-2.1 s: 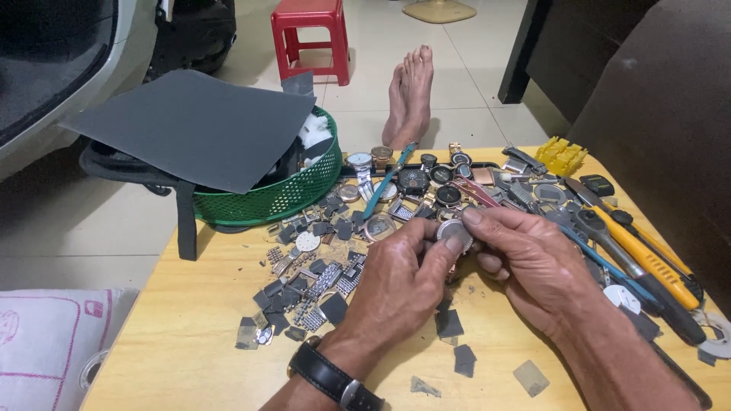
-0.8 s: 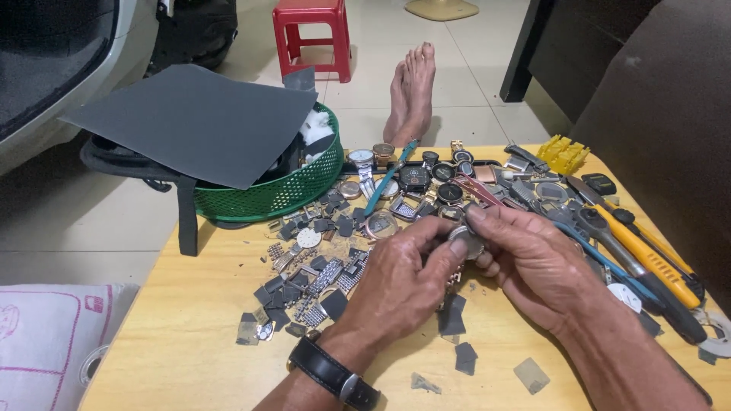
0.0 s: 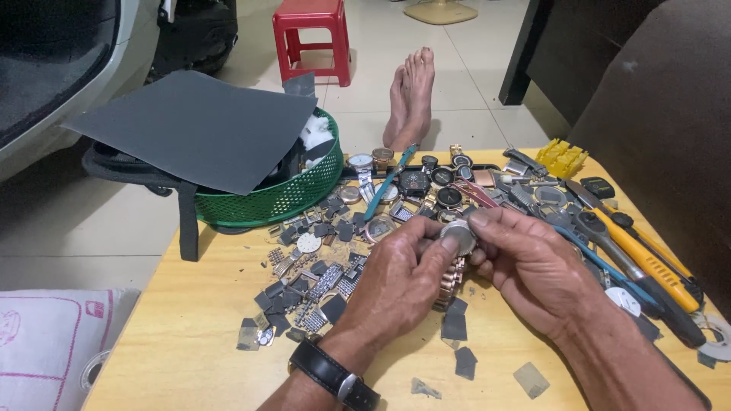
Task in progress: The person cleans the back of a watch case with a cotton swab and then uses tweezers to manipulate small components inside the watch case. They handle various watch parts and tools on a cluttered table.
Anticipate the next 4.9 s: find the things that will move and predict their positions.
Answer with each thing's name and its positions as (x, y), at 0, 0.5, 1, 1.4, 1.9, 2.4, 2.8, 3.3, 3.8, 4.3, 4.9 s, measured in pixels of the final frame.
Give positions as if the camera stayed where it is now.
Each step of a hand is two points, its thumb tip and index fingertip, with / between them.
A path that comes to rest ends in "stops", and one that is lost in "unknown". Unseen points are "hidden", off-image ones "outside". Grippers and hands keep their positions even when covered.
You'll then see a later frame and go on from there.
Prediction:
rose-gold metal-band wristwatch: (458, 239) (458, 240) (463, 241) (448, 232) (445, 232) (445, 230) (447, 232) (458, 240) (437, 223) stops
left hand: (450, 247)/(452, 244) (450, 246)/(453, 248) (450, 246)/(461, 244) (440, 236)/(445, 228) (436, 236)/(438, 234) (439, 238)/(446, 223) (442, 242)/(448, 218) (449, 247)/(453, 216) (429, 224)/(428, 209) (432, 228)/(441, 215) (432, 227)/(444, 214)
right hand: (484, 222)/(468, 217) (484, 221)/(469, 222) (492, 211)/(474, 214) (475, 228)/(468, 218) (467, 237)/(454, 221) (464, 231)/(453, 223) (466, 225)/(460, 226) (471, 216)/(467, 227) (454, 233)/(449, 240) (457, 227)/(453, 244) (457, 215)/(455, 238)

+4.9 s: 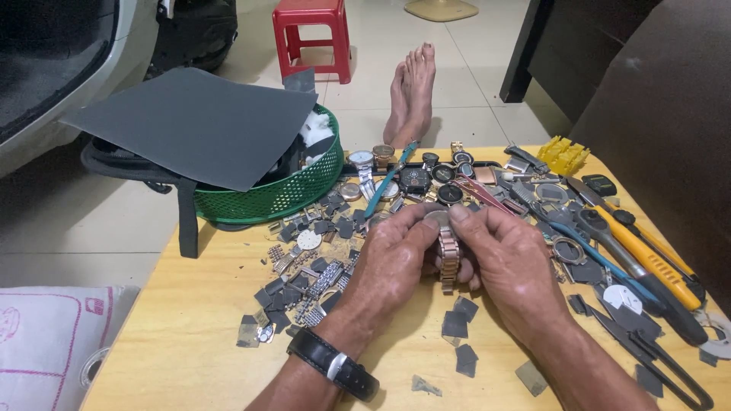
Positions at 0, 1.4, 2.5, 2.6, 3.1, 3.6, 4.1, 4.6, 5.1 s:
rose-gold metal-band wristwatch: (440, 221) (438, 217) (446, 233) (447, 232) (443, 231) (448, 240) (459, 249) (449, 249) (448, 248)
small folded dark sandpaper piece: hidden hidden hidden hidden hidden hidden hidden (473, 220) (494, 214)
left hand: (433, 224)/(445, 211) (441, 212)/(430, 207) (454, 239)/(449, 220) (455, 236)/(448, 224) (451, 242)/(447, 218) (454, 250)/(450, 216) (464, 264)/(465, 226) (454, 253)/(452, 231) (465, 264)/(456, 238)
right hand: (458, 212)/(455, 235) (459, 206)/(455, 229) (470, 217)/(468, 223) (470, 216)/(467, 229) (471, 219)/(465, 211) (469, 225)/(472, 196) (477, 213)/(472, 205) (487, 213)/(484, 197) (506, 208)/(502, 196)

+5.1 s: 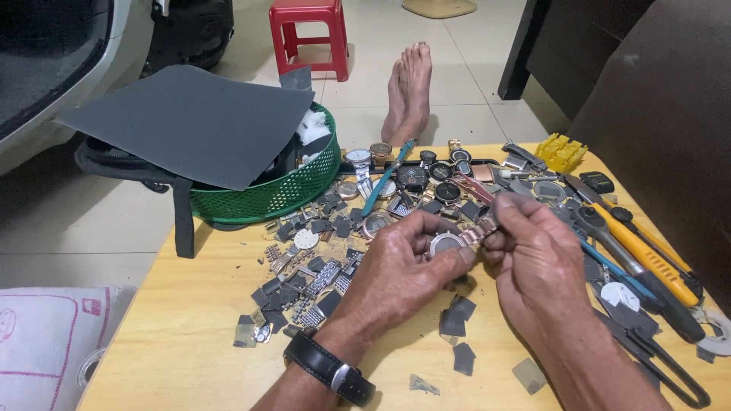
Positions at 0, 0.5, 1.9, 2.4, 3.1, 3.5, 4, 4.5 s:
rose-gold metal-band wristwatch: (448, 247) (431, 233) (458, 245) (454, 244) (442, 239) (429, 221) (443, 229) (441, 231)
small folded dark sandpaper piece: (493, 212) (484, 210) hidden hidden (494, 208) (477, 211) (450, 214) hidden
left hand: (465, 262)/(456, 237) (450, 241)/(444, 216) (467, 259)/(446, 216) (463, 258)/(450, 233) (456, 254)/(453, 233) (436, 231)/(425, 204) (436, 231)/(446, 209) (439, 235)/(444, 216)
right hand: (506, 206)/(502, 194) (498, 204)/(493, 198) (475, 213)/(482, 201) (477, 217)/(485, 195) (505, 202)/(499, 197) (489, 200)/(485, 202) (462, 210)/(453, 220) (456, 215)/(453, 226)

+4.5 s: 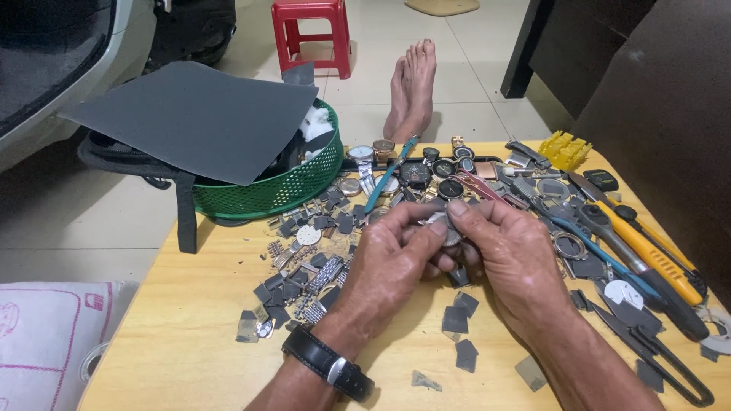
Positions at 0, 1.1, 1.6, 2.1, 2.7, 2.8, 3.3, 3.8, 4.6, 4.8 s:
rose-gold metal-band wristwatch: (443, 228) (437, 223) (438, 225) (440, 225) (431, 215) (431, 214) (460, 229) (430, 212) (448, 222) (449, 229)
small folded dark sandpaper piece: hidden hidden hidden hidden (460, 220) (452, 217) (470, 212) (455, 216) (469, 205) (467, 207)
left hand: (441, 232)/(446, 213) (425, 213)/(435, 215) (433, 216)/(446, 215) (431, 218)/(442, 209) (422, 211)/(437, 208) (422, 209)/(443, 203) (464, 233)/(460, 209) (422, 213)/(425, 189) (452, 229)/(436, 211) (448, 233)/(433, 212)
right hand: (458, 212)/(455, 224) (458, 214)/(443, 223) (454, 221)/(449, 213) (462, 214)/(453, 221) (470, 210)/(466, 220) (466, 215)/(457, 218) (480, 207)/(470, 210) (473, 219)/(457, 214) (487, 204)/(472, 210) (486, 205)/(470, 210)

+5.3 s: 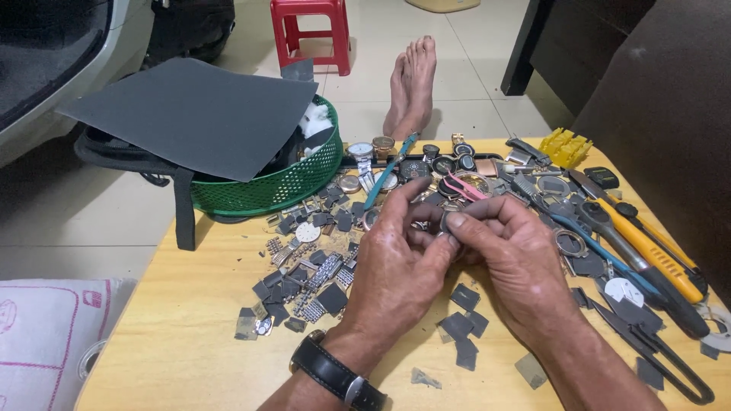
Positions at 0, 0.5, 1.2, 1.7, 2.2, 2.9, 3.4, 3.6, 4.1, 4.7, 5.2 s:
rose-gold metal-band wristwatch: (450, 228) (457, 256) (451, 243) (456, 253) (453, 256) (441, 241) (448, 249) (449, 250) (456, 253) (456, 259) (456, 263)
small folded dark sandpaper piece: hidden hidden (462, 211) (463, 218) (477, 214) (476, 213) hidden hidden hidden (479, 212) (485, 210)
left hand: (450, 241)/(424, 176) (454, 255)/(414, 183) (463, 253)/(444, 230) (473, 265)/(464, 250) (462, 267)/(468, 241) (456, 251)/(449, 222) (466, 259)/(465, 228) (465, 263)/(455, 215) (470, 268)/(468, 221) (464, 275)/(463, 233) (466, 278)/(473, 250)
right hand: (462, 226)/(463, 212) (464, 231)/(475, 201) (465, 227)/(473, 197) (477, 217)/(480, 196) (489, 212)/(490, 188) (487, 209)/(486, 202) (463, 223)/(466, 199) (467, 226)/(466, 198) (475, 214)/(479, 196) (488, 208)/(492, 191) (499, 206)/(495, 193)

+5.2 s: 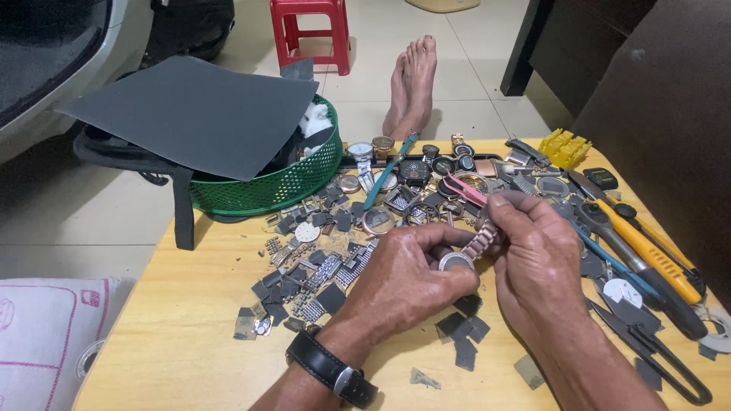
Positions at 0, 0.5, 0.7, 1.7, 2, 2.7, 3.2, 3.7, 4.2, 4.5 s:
rose-gold metal-band wristwatch: (457, 263) (453, 262) (445, 247) (450, 240) (453, 227) (440, 259) (436, 258) (442, 262) (444, 267) (438, 261)
small folded dark sandpaper piece: (487, 209) (497, 204) (491, 211) (470, 213) hidden hidden hidden hidden (480, 211) (488, 198)
left hand: (467, 278)/(474, 249) (465, 278)/(475, 245) (458, 264)/(457, 229) (465, 252)/(456, 220) (473, 212)/(471, 214) (443, 226)/(467, 247) (440, 229)/(471, 228) (450, 227)/(480, 227) (461, 234)/(478, 245) (450, 225)/(469, 237)
right hand: (500, 205)/(496, 193) (512, 199)/(505, 192) (503, 199)/(501, 196) (478, 208)/(479, 198) (460, 201)/(472, 200) (450, 218)/(496, 179) (463, 209)/(459, 212) (472, 198)/(460, 210) (491, 201)/(484, 195) (500, 196)/(500, 194)

